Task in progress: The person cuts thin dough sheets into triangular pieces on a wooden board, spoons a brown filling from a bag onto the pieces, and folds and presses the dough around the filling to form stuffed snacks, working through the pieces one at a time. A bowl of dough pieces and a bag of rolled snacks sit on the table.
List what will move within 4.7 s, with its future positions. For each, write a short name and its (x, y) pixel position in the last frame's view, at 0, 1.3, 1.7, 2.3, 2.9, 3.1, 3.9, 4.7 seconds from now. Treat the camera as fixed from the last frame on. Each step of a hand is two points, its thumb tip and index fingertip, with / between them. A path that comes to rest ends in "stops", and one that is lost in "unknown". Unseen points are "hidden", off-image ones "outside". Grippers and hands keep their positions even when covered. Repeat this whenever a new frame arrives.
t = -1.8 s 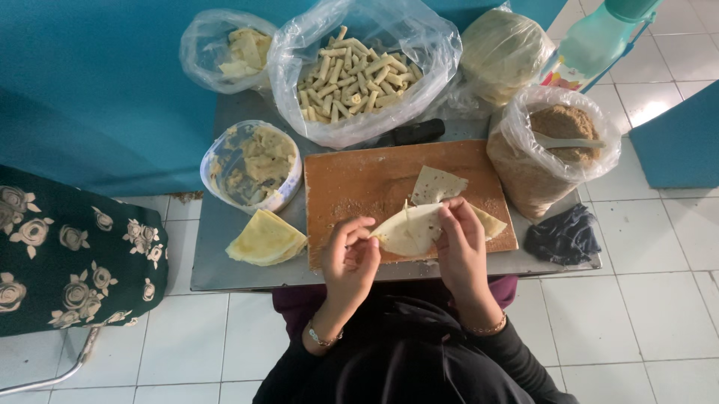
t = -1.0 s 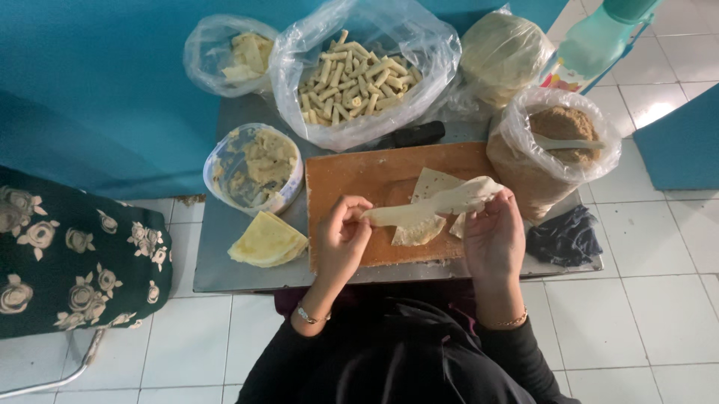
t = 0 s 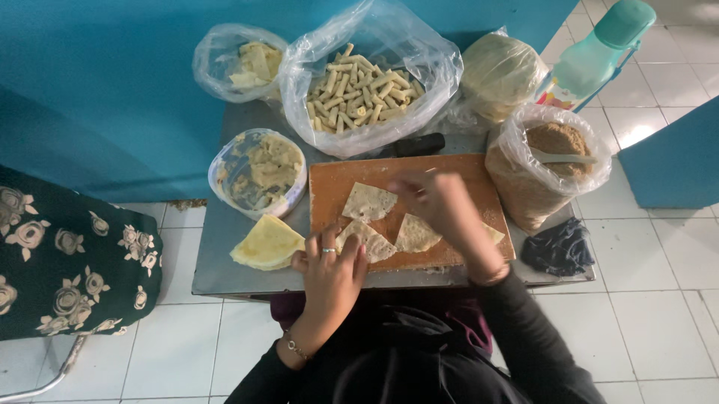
thin triangular dough sheet: (368, 241) (360, 258) stops
left hand: (361, 251)/(356, 241) (268, 230)/(257, 223) (248, 225)/(240, 219) (232, 196)/(210, 181) (225, 201)/(210, 186) (219, 205)/(201, 189) (363, 235)/(356, 211) (358, 238)/(355, 218)
right hand: (393, 192)/(394, 182) (375, 197)/(371, 188) (373, 192)/(374, 190) (318, 205)/(293, 188) (319, 209)/(285, 189) (329, 207)/(299, 184) (378, 221)/(360, 199) (376, 222)/(354, 201)

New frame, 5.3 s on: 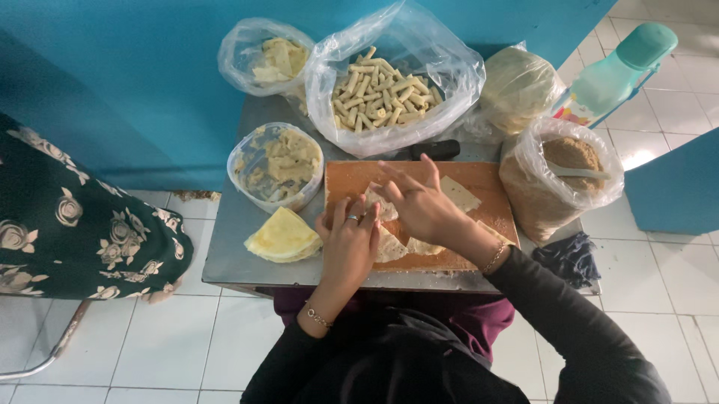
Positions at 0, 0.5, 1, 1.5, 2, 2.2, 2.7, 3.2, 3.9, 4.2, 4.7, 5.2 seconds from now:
left hand: (377, 226)/(376, 205) (378, 230)/(372, 210) (383, 234)/(372, 209) (381, 235)/(371, 210) (383, 225)/(381, 203) (378, 231)/(376, 207) (432, 232)/(432, 229) (436, 225)/(445, 206) (435, 224)/(445, 206) (438, 223)/(446, 208) (434, 224)/(446, 205) (441, 222)/(448, 203)
right hand: (399, 213)/(377, 185) (339, 202)/(329, 183) (311, 193)/(330, 181) (323, 185)/(332, 176) (417, 183)/(421, 158) (477, 188)/(471, 165) (469, 215)/(448, 192) (475, 203)/(457, 181) (474, 210)/(447, 187) (472, 208)/(446, 181) (459, 213)/(447, 189) (522, 218)/(516, 182)

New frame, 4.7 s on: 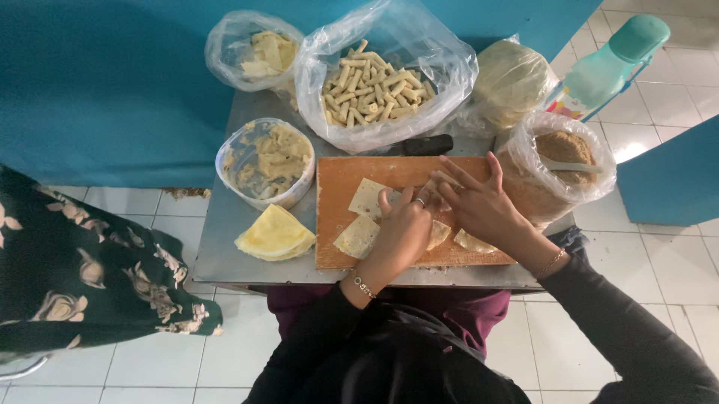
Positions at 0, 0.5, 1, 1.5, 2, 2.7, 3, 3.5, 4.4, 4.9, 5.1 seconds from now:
left hand: (426, 218)/(437, 200) (432, 216)/(439, 197) (469, 263)/(469, 238) (470, 263)/(471, 239) (468, 263)/(472, 235) (468, 267)/(471, 241) (469, 269)/(474, 241) (176, 113)/(197, 100) (166, 103)/(251, 100) (164, 97)/(252, 96) (160, 91)/(253, 92)
right hand: (450, 206)/(438, 183) (512, 210)/(505, 175) (494, 251)/(483, 216) (502, 243)/(484, 216) (507, 260)/(479, 235) (510, 255)/(490, 229) (505, 257)/(490, 237) (412, 207)/(390, 181) (204, 104)/(219, 92) (208, 96)/(219, 93) (221, 100)/(232, 94)

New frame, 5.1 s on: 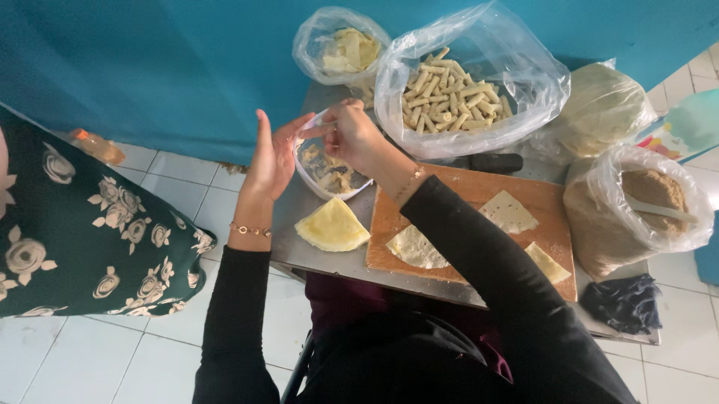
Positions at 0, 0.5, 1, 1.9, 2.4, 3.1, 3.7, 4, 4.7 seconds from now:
left hand: (258, 77)/(337, 88) (258, 97)/(287, 92) (461, 289)/(464, 267) (459, 288)/(462, 263) (422, 275)/(421, 250) (420, 271)/(419, 265) (412, 287)/(428, 274) (405, 280)/(418, 264) (407, 277)/(418, 266)
right hand: (309, 92)/(319, 87) (527, 247)/(532, 222) (480, 277)/(474, 257) (481, 268)/(486, 250) (439, 267)/(441, 245) (452, 271)/(445, 237) (453, 273)/(444, 248) (447, 280)/(427, 247) (454, 277)/(443, 259)

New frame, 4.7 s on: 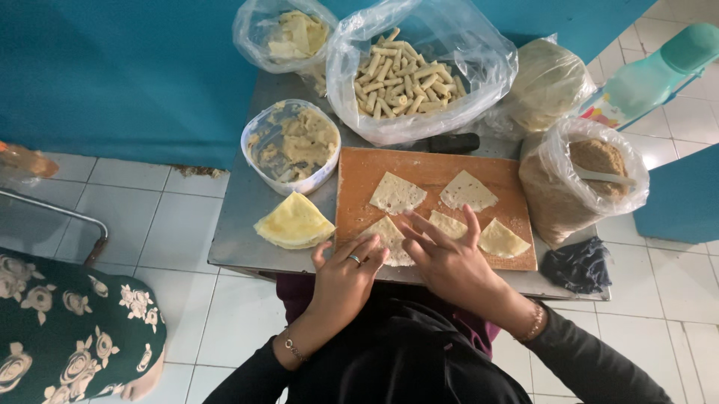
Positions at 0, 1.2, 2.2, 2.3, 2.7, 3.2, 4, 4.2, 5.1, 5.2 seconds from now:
pale plastic spoon: (602, 176) (596, 176) (588, 160) (586, 163) (590, 170) (629, 169) (411, 240) (410, 241) (412, 240) (419, 239)
left hand: (374, 264)/(384, 252) (376, 265)/(378, 248) (377, 265)/(380, 247) (377, 265)/(380, 247) (381, 267)/(379, 249) (383, 259)/(380, 248) (363, 258)/(377, 236) (365, 259)/(379, 235) (364, 263)/(376, 243) (365, 264)/(375, 244)
right hand: (420, 259)/(408, 242) (615, 183)/(626, 189) (614, 183)/(615, 189) (603, 178)/(608, 186) (602, 164)/(597, 165) (680, 183)/(668, 190) (438, 244)/(438, 242) (437, 247)/(437, 244) (443, 245)/(442, 245) (451, 243)/(452, 246)

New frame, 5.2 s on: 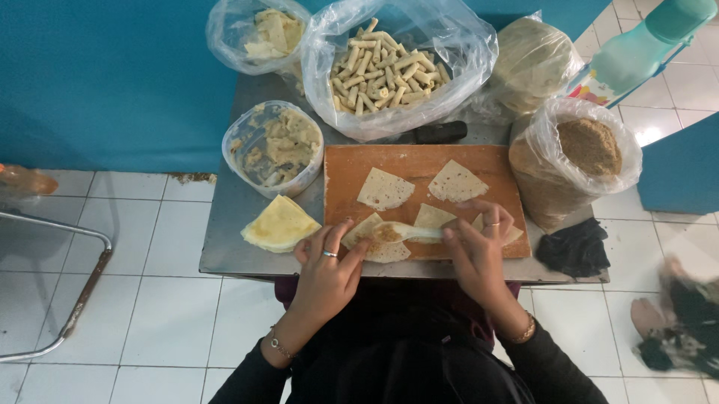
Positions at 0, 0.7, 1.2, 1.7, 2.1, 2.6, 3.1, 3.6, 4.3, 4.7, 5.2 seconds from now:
pale plastic spoon: (412, 232) (461, 213) (456, 213) (472, 205) (412, 178) (405, 177) (406, 179) (406, 180) (528, 148) (567, 157) (589, 159)
left hand: (360, 261)/(368, 240) (413, 247)/(443, 222) (405, 247)/(434, 226) (400, 237)/(425, 213) (356, 215)/(380, 191) (357, 207)/(395, 188) (357, 207)/(384, 193) (354, 213)/(379, 187) (368, 198)/(367, 193) (390, 203)/(389, 187) (408, 220)/(408, 202)
right hand: (445, 235)/(447, 237) (496, 217)/(496, 212) (487, 216)/(490, 208) (507, 207)/(508, 206) (439, 178)/(438, 173) (429, 179)/(431, 174) (432, 180)/(434, 178) (431, 183)/(432, 179) (579, 178)/(575, 176) (586, 158)/(590, 163) (619, 157)/(613, 162)

